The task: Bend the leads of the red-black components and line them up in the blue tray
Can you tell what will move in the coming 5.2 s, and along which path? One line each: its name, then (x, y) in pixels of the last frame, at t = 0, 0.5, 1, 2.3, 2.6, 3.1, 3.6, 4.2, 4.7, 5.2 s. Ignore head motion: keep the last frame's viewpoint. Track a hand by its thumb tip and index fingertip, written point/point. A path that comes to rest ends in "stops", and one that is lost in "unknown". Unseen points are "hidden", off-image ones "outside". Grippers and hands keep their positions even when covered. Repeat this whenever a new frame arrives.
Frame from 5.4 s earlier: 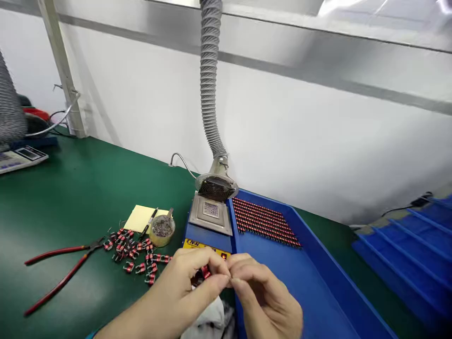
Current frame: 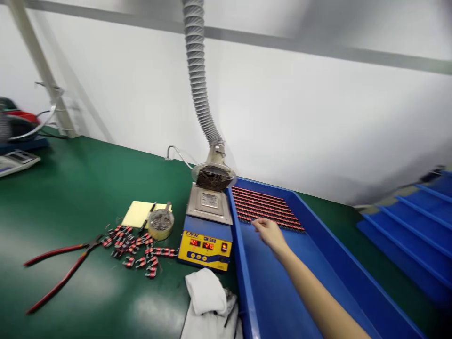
bunch of red-black components: hidden hidden (146, 257) (213, 258) (212, 274) (209, 263) (205, 258) (190, 256) (185, 251) (193, 270)

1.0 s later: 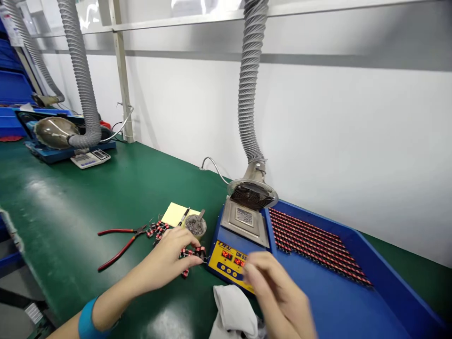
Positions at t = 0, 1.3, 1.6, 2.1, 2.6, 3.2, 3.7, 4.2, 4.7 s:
bunch of red-black components: (188, 253) (259, 270) (257, 285) (254, 274) (251, 268) (236, 263) (232, 257) (238, 275) hidden
left hand: (198, 260)/(199, 253) (278, 290)/(274, 247) (276, 315)/(279, 262) (266, 297)/(273, 253) (257, 279)/(275, 263) (259, 263)/(256, 277) (255, 257)/(253, 270) (254, 270)/(256, 286) (255, 272)/(262, 290)

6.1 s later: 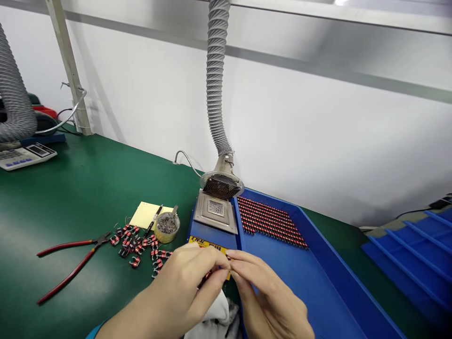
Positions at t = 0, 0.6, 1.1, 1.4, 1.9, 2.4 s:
bunch of red-black components: (206, 277) (205, 281) (202, 278) (209, 275) (213, 253) (197, 256)
left hand: (221, 265)/(227, 280) (223, 267)/(226, 285) (225, 271)/(225, 289) (226, 273)/(228, 292) (232, 266)/(228, 234) (187, 212)/(188, 222)
right hand: (232, 274)/(228, 270) (233, 274)/(228, 276) (233, 283)/(233, 279) (268, 266)/(260, 278) (224, 256)/(218, 239) (204, 258)/(206, 255)

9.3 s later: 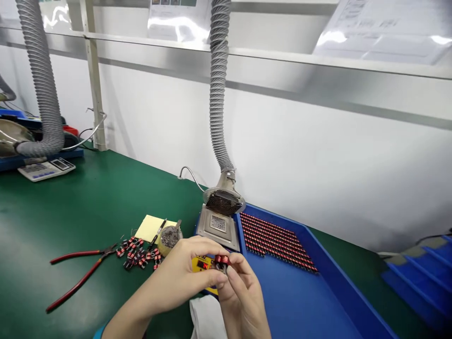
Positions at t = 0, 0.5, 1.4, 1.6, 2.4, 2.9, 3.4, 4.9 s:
bunch of red-black components: (222, 261) (219, 262) (230, 288) (229, 284) (221, 279) (216, 280) (213, 280) (211, 291)
left hand: (227, 276)/(239, 263) (195, 221)/(194, 226) (240, 316)/(241, 255) (236, 307)/(237, 250) (233, 283)/(242, 271) (234, 280)/(232, 295) (234, 279)/(231, 294) (228, 278)/(233, 294)
right hand: (227, 264)/(228, 261) (224, 266)/(228, 259) (277, 269)/(270, 285) (246, 282)/(235, 280) (240, 276)/(237, 285) (246, 281)/(242, 288) (236, 282)/(235, 285) (253, 289)/(248, 305)

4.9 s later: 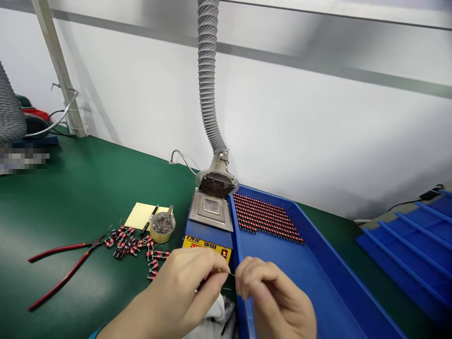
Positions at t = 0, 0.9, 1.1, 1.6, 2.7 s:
bunch of red-black components: (201, 282) (203, 278) (203, 277) (202, 277) (204, 263)
left hand: (219, 267)/(226, 284) (221, 269)/(229, 285) (221, 268)/(226, 282) (225, 274)/(221, 293) (216, 249)/(213, 252)
right hand: (247, 276)/(242, 294) (248, 268)/(240, 308) (230, 277)/(228, 278) (229, 282)/(230, 275) (210, 250)/(209, 244)

